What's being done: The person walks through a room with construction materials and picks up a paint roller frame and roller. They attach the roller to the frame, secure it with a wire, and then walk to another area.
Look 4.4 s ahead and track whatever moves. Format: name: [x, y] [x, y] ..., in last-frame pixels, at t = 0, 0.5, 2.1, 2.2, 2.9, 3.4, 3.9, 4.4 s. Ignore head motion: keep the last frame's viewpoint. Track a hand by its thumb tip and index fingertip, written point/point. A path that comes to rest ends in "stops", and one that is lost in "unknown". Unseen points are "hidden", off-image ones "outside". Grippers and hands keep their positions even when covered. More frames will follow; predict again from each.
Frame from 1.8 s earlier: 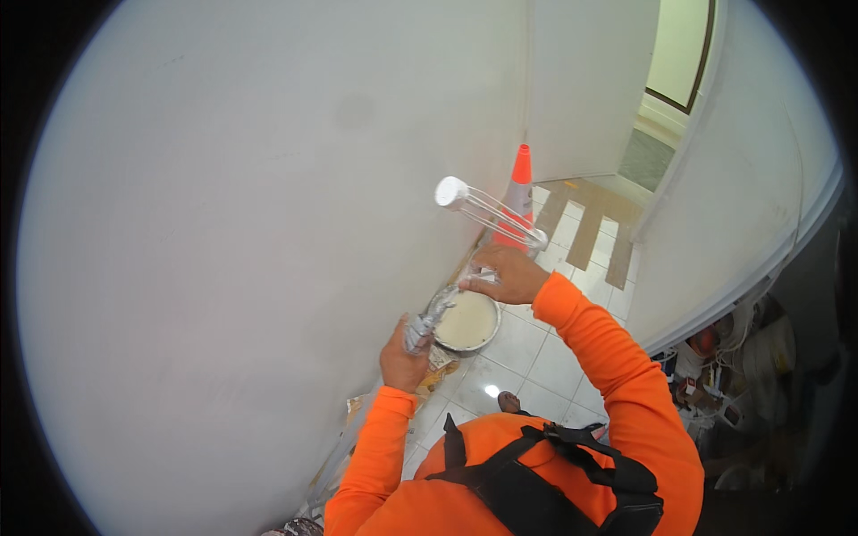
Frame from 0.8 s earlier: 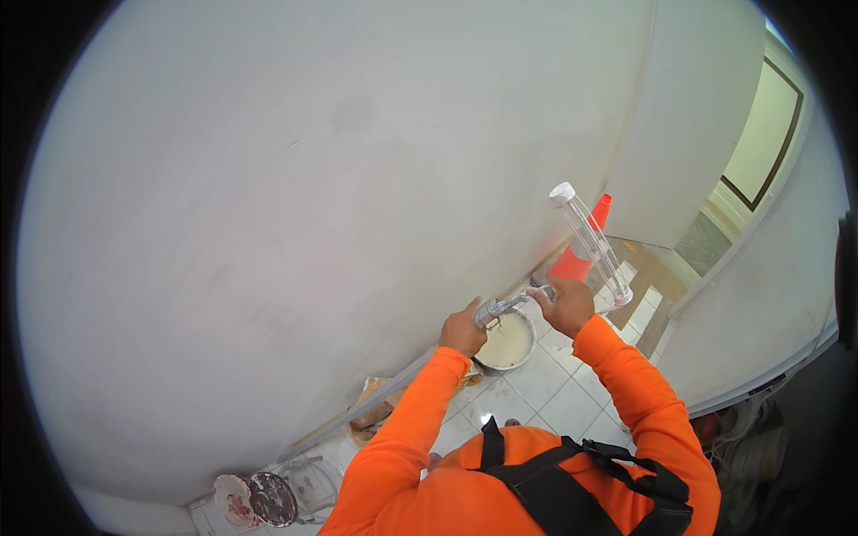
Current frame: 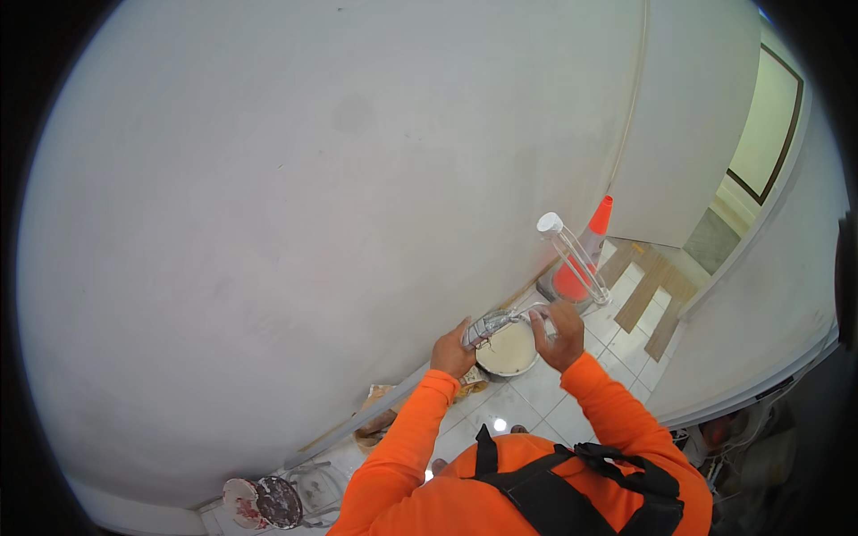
right hand: [529, 315]/[537, 308] [522, 323]/[510, 324] [514, 317]/[519, 314] [515, 316]/[521, 315] [518, 321]/[527, 322] stops

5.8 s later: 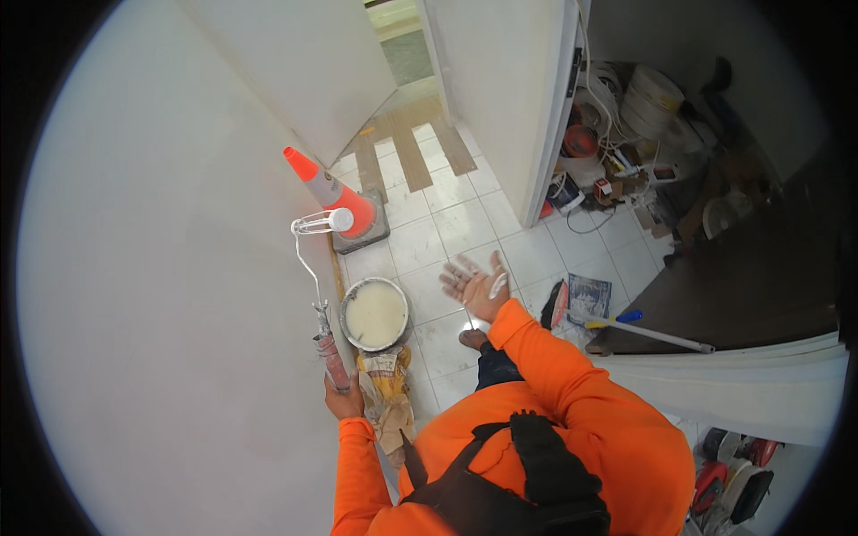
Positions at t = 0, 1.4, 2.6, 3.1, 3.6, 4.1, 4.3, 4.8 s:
paint roller frame wired to a metal pole: [323, 326] [321, 326] [339, 334] [335, 334] [335, 332] [324, 343] [327, 342] [338, 352]
left hand: [355, 372]/[332, 367] [349, 361]/[339, 362] [358, 371]/[335, 375] [350, 368]/[329, 369] [345, 370]/[338, 371] [337, 381]/[332, 379] [337, 378]/[334, 377] [346, 386]/[342, 383]
right hand: [496, 250]/[455, 258] [557, 271]/[529, 275] [522, 239]/[508, 256] [450, 296]/[451, 315] [396, 398]/[400, 393] [403, 431]/[411, 427] [417, 426]/[423, 420] [430, 413]/[434, 405]

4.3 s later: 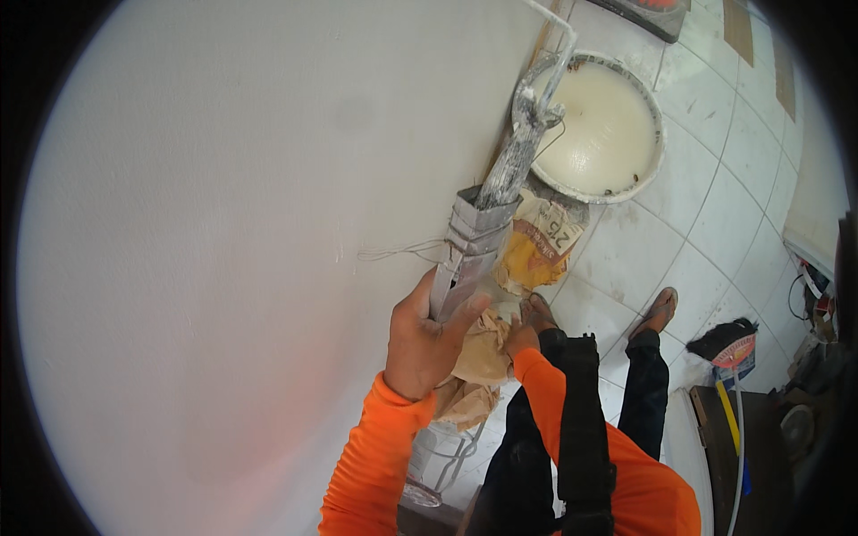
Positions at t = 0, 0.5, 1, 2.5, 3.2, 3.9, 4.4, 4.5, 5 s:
paint roller frame wired to a metal pole: [513, 158] [515, 196] [529, 228] hidden hidden hidden hidden hidden hidden
left hand: [484, 298]/[471, 273] [488, 312]/[476, 284] [502, 322]/[481, 292] unknown
right hand: [506, 331]/[516, 318] [532, 316]/[541, 302] [527, 360]/[514, 338] unknown

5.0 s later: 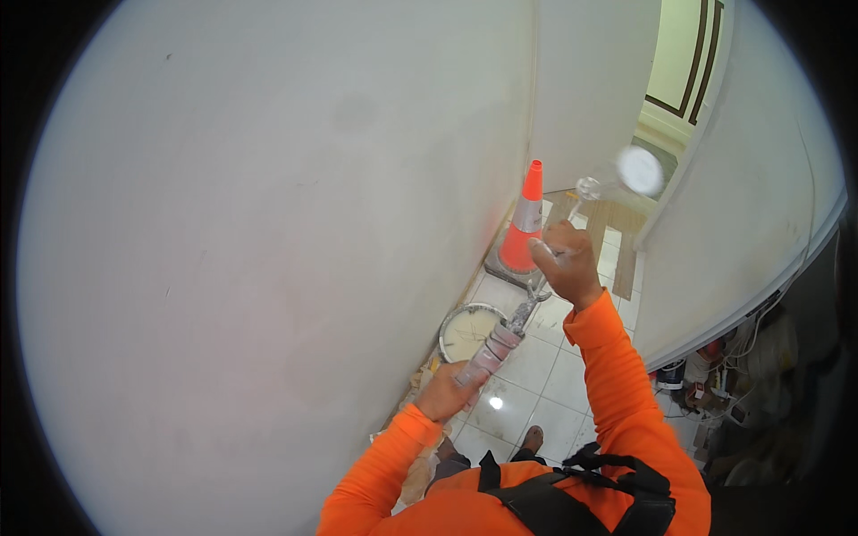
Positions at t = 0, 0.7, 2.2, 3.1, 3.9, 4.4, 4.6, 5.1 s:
paint roller frame wired to a metal pole: [524, 311] [531, 315] [495, 301] [491, 309] [485, 316] stops
left hand: [486, 373]/[483, 383] [490, 365]/[490, 374] [474, 357]/[464, 353] [472, 364]/[461, 353] [467, 369]/[457, 360] [457, 371]/[455, 372] [455, 373]/[454, 371] [453, 377]/[455, 375]
right hand: [533, 245]/[548, 260] [547, 260]/[559, 269] [512, 296]/[520, 292] [506, 299]/[512, 298] [497, 307]/[504, 304] [502, 309]/[503, 306] [502, 311]/[503, 307] [501, 316]/[507, 313]

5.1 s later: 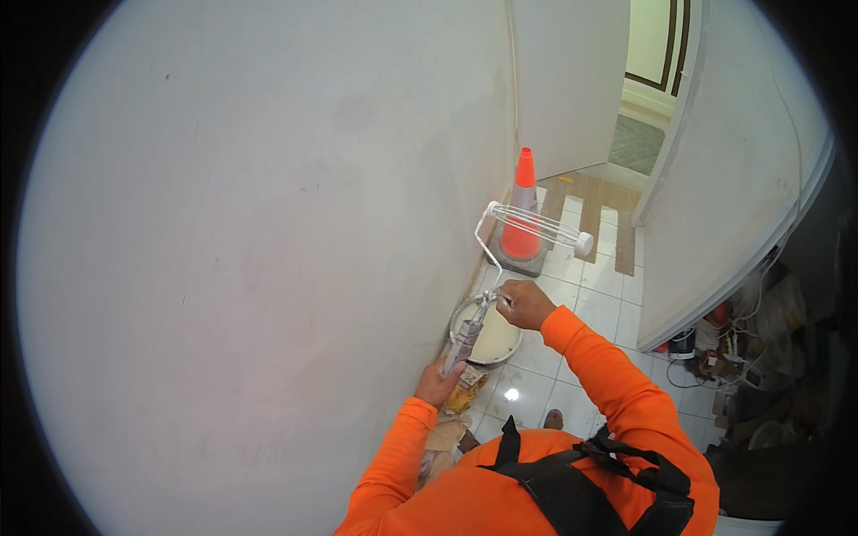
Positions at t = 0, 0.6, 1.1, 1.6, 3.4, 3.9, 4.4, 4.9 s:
paint roller frame wired to a metal pole: [483, 310] [490, 317] [491, 319] [490, 317] [484, 324] [484, 328] [483, 335] [476, 349]
left hand: [462, 365]/[464, 363] [469, 369]/[471, 370] [470, 370]/[471, 374] [470, 368]/[472, 372] [478, 357]/[468, 349] [478, 360]/[470, 353] [474, 371]/[468, 362] [467, 381]/[465, 378]
right hand: [498, 303]/[503, 300] [510, 305]/[503, 300] [508, 309]/[500, 303] [507, 309]/[502, 301] [508, 296]/[498, 310] [497, 300]/[494, 309] [489, 319]/[488, 320] [490, 326]/[488, 332]

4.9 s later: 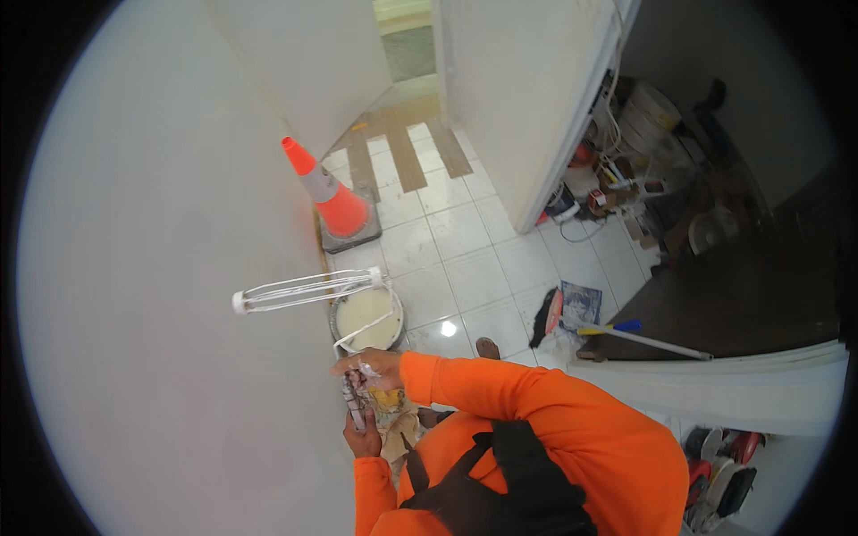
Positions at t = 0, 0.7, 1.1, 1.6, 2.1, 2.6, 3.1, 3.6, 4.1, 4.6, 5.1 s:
paint roller frame wired to a metal pole: [349, 385] [349, 397] [352, 401] [350, 406] [357, 391] [367, 384] [363, 373] [369, 370] [370, 380] [364, 376] [346, 364]
left hand: [368, 410]/[365, 405] [370, 421]/[365, 416] [372, 422]/[368, 418] [373, 427]/[371, 425] [377, 418]/[374, 418] [383, 409]/[368, 400] [380, 399]/[363, 391] [383, 400]/[364, 394] [386, 413]/[361, 410] [384, 409]/[358, 407] [369, 405]/[340, 400]
right hand: [336, 369]/[341, 373] [335, 379]/[354, 390] [337, 383]/[352, 394] [340, 389]/[356, 399] [343, 380]/[361, 388] [359, 362]/[365, 375] [361, 350]/[363, 356] [374, 350]/[373, 354] [376, 361]/[378, 360] [378, 389]/[381, 388] [373, 377]/[373, 375]

